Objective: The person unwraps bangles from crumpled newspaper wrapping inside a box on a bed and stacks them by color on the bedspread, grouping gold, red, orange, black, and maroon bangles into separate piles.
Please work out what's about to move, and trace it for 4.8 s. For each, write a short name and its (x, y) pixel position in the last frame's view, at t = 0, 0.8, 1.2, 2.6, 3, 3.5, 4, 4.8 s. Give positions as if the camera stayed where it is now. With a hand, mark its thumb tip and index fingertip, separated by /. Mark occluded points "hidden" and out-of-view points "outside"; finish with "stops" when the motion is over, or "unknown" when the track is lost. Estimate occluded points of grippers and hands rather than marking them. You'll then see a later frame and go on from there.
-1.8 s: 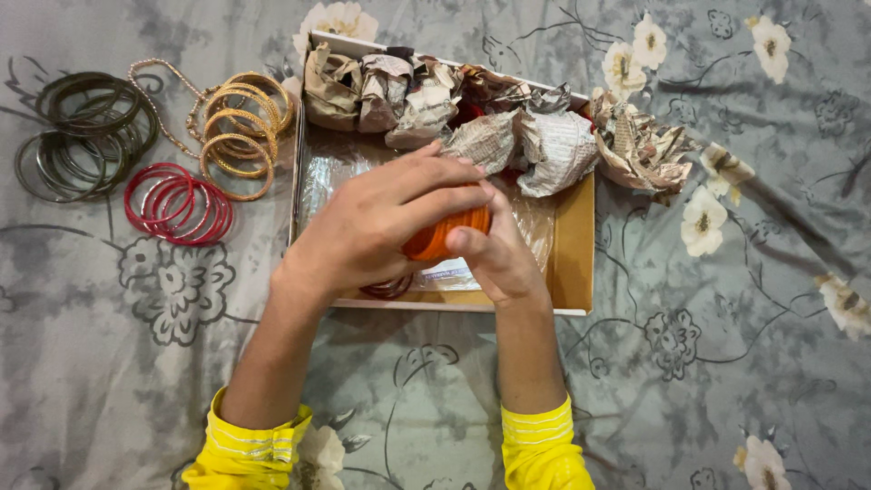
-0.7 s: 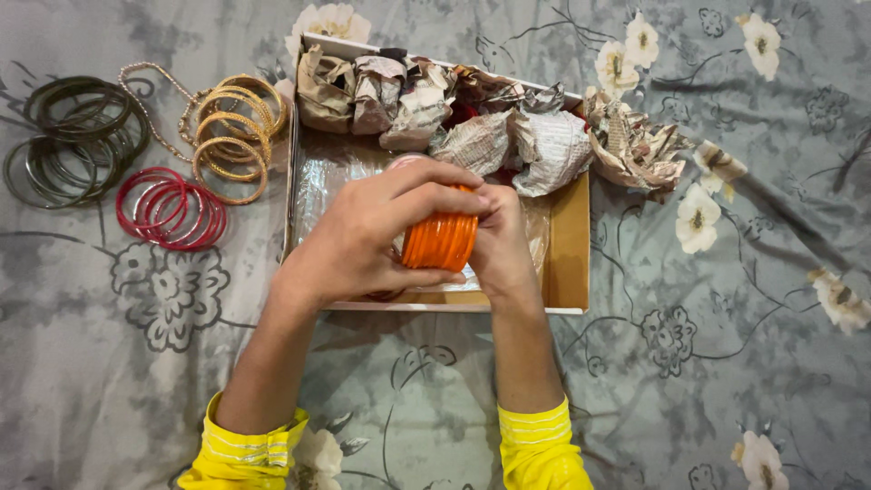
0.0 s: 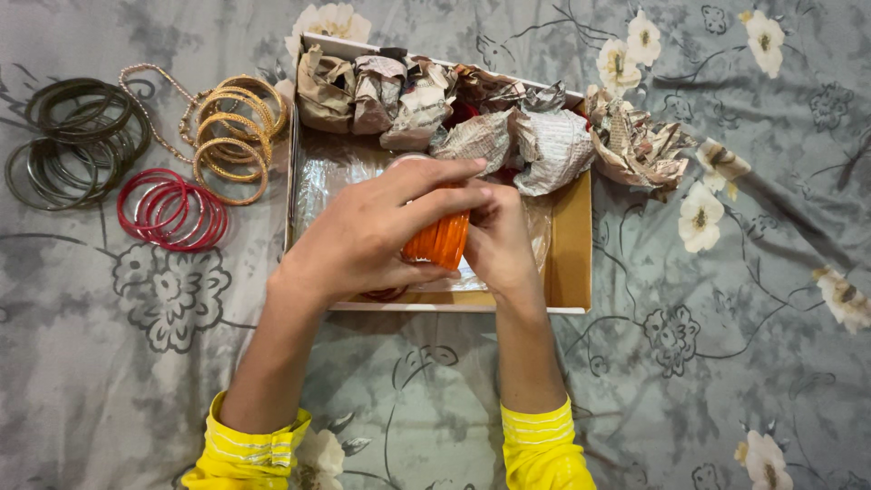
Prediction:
orange bangle stack: (438, 234) (437, 233) (454, 230) (236, 165) (274, 217) (286, 218) (266, 206) (266, 206)
white cardboard box: (440, 188) (440, 188) (440, 188) (439, 190) (464, 180) stops
brown paper wrapper: (325, 88) (325, 88) (325, 88) (325, 88) (325, 88) (325, 88) (325, 88) (343, 135)
left hand: (445, 272)/(480, 193) (450, 270)/(472, 189) (452, 279)/(474, 179) (264, 165)/(207, 73) (302, 239)/(293, 158) (288, 221)/(284, 153) (334, 137)/(313, 71) (350, 178)/(344, 102)
right hand: (436, 208)/(431, 195) (441, 211)/(433, 200) (466, 210)/(451, 192) (354, 329)/(350, 290) (417, 320)/(409, 294) (415, 322)/(403, 282) (405, 329)/(397, 270) (424, 230)/(443, 158)

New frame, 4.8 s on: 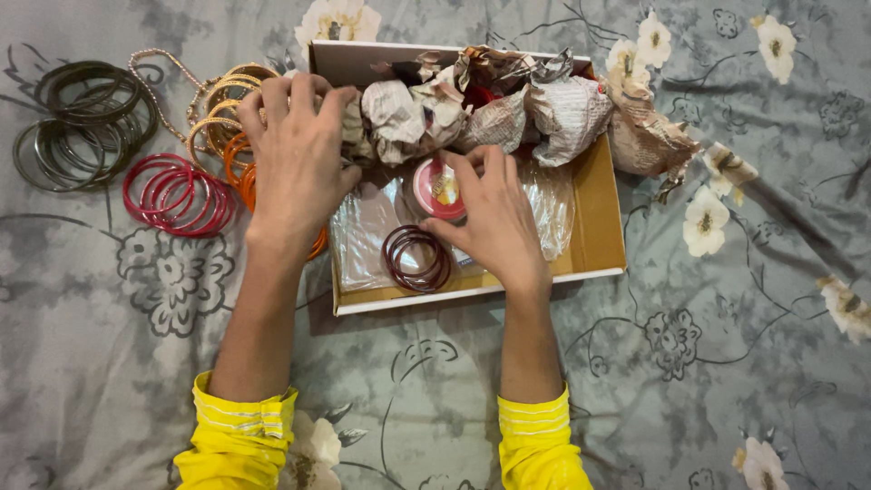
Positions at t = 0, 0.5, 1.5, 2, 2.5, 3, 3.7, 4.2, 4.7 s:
brown paper wrapper: (350, 125) (355, 124) (414, 163) (425, 172) (412, 151) (417, 160) (433, 187) (435, 191) (431, 159)
left hand: (355, 171)/(351, 94) (362, 164)/(348, 94) (409, 135)/(428, 93) (454, 191)/(443, 133) (384, 124)/(364, 89) (422, 155)/(402, 106) (429, 168)/(417, 127) (402, 138)/(420, 124) (381, 121)/(407, 107)
right hand: (428, 226)/(449, 154) (436, 202)/(455, 143) (441, 214)/(449, 191) (439, 193)/(445, 173) (473, 187)/(467, 172) (445, 184)/(456, 164) (445, 207)/(437, 176) (499, 150)/(517, 140) (441, 203)/(446, 176)

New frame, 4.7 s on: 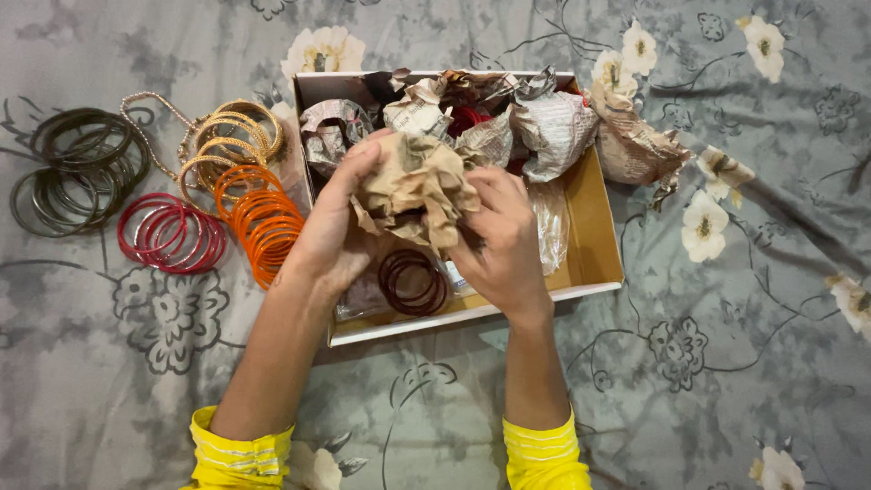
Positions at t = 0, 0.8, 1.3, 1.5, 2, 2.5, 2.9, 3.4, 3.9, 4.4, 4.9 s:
brown paper wrapper: (414, 188) (432, 196) (434, 199) (433, 196) (430, 198) (343, 153) (257, 106) (359, 90) (541, 84) (687, 79) (687, 79)
black bangle stack: hidden hidden hidden hidden hidden (445, 194) (427, 195) (416, 193) (411, 200) (405, 207) (399, 233)
left hand: (370, 146)/(396, 130) (391, 156)/(406, 137) (386, 156)/(410, 132) (377, 149)/(401, 135) (385, 154)/(415, 135) (279, 118)/(295, 98) (213, 135)/(166, 63) (326, 63)/(299, 25) unknown
right hand: (434, 223)/(438, 196) (417, 224)/(420, 192) (408, 238)/(417, 202) (457, 212)/(448, 190) (400, 242)/(413, 197) (464, 200)/(441, 186) (519, 168)/(409, 156) (453, 196)/(402, 159) (442, 193)/(400, 166) (495, 175)/(386, 167) (470, 193)/(382, 185)

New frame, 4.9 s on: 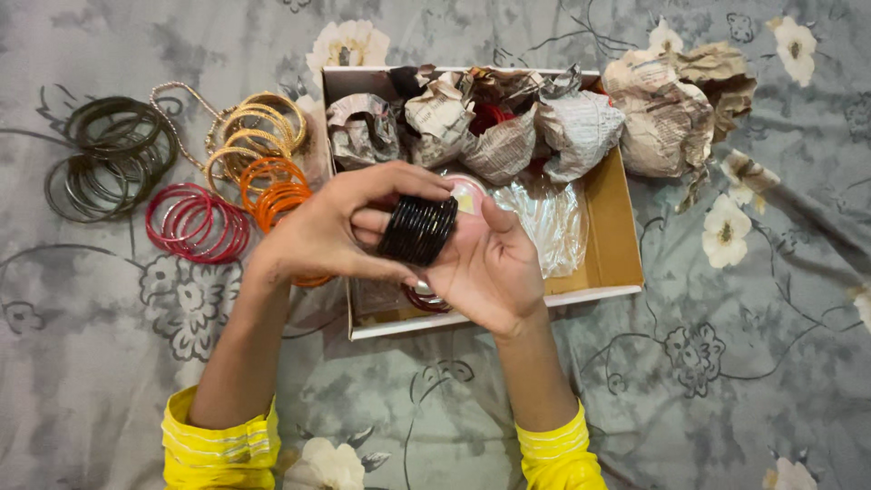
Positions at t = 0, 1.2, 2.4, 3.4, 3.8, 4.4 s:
black bangle stack: (418, 229) (414, 232) (311, 137) (324, 149) (320, 130) (250, 56)
left hand: (412, 285)/(442, 200) (421, 287)/(445, 198) (345, 168)/(302, 96) (362, 201)/(345, 112) (369, 184)/(325, 73) (179, 107)/(138, 62)
right hand: (491, 191)/(402, 181) (487, 212)/(400, 202) (369, 345)/(376, 301) (358, 175)/(374, 90) (317, 149)/(328, 54) (213, 54)/outside

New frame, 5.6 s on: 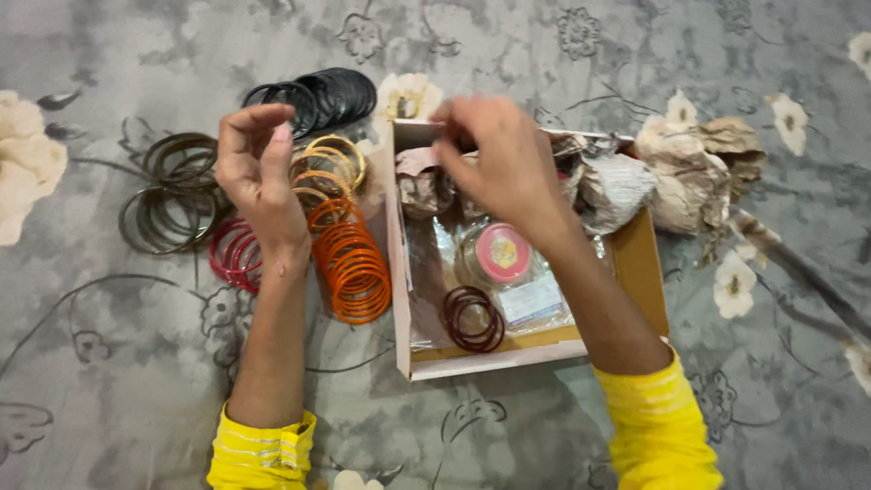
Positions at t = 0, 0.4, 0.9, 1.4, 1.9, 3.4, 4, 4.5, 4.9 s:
pinkish newspaper wrapper: (422, 182) (426, 187) (459, 226) (478, 253) (471, 247) (462, 231) (465, 262) (465, 262) (450, 258)
maroon bangle stack: hidden hidden hidden hidden hidden (550, 232) (509, 262) (455, 257) (365, 183)
left hand: (280, 131)/(275, 115) (311, 137)/(304, 124) (461, 261)/(450, 155) (447, 312)/(483, 201) (431, 304)/(462, 167) (420, 226)/(424, 161) (503, 313)/(475, 185) (465, 278)/(439, 171) (368, 178)/(347, 117)
right hand: (433, 152)/(437, 120) (424, 222)/(427, 176) (471, 260)/(483, 221) (517, 222)/(516, 204) (496, 256)/(496, 238) (557, 205)/(559, 182) (496, 236)/(509, 218) (477, 269)/(504, 199) (461, 274)/(471, 237)

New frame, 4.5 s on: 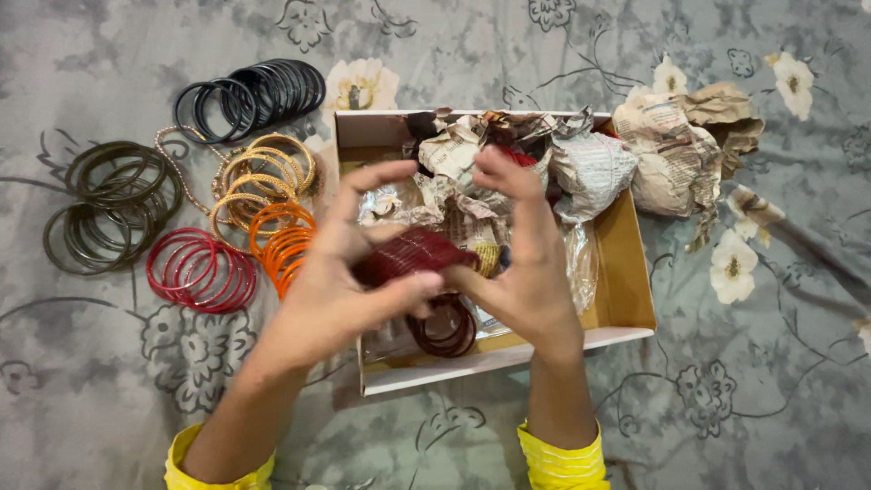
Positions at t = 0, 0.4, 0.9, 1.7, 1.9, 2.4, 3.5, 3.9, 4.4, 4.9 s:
pinkish newspaper wrapper: (442, 218) (415, 257) (811, 137) (734, 251) stops
maroon bangle stack: (411, 259) (310, 183) (281, 159) (154, 142) (109, 141) (120, 104) (131, 101) (118, 119) stops
cream newspaper bundle: (450, 152) (450, 152) (450, 152) (450, 152) (450, 152) (450, 152) (450, 152) (445, 164) (443, 178) (422, 195)
left hand: (427, 280)/(396, 165) (317, 178)/(293, 111) (257, 146)/(277, 101) (183, 151)/(188, 118) (82, 121)/(79, 82) (20, 71)/(87, 45) (87, 117)/(60, 79) (300, 120)/(294, 92) (399, 205)/(411, 141) (394, 198)/(403, 168)
right hand: (444, 268)/(468, 191) (433, 272)/(443, 232) (711, 204)/(847, 187) (549, 197)/(630, 126) (544, 198)/(620, 129) (527, 201)/(601, 128) (437, 259)/(437, 190) (438, 255)/(434, 203) (449, 256)/(448, 202) (447, 283)/(435, 224)

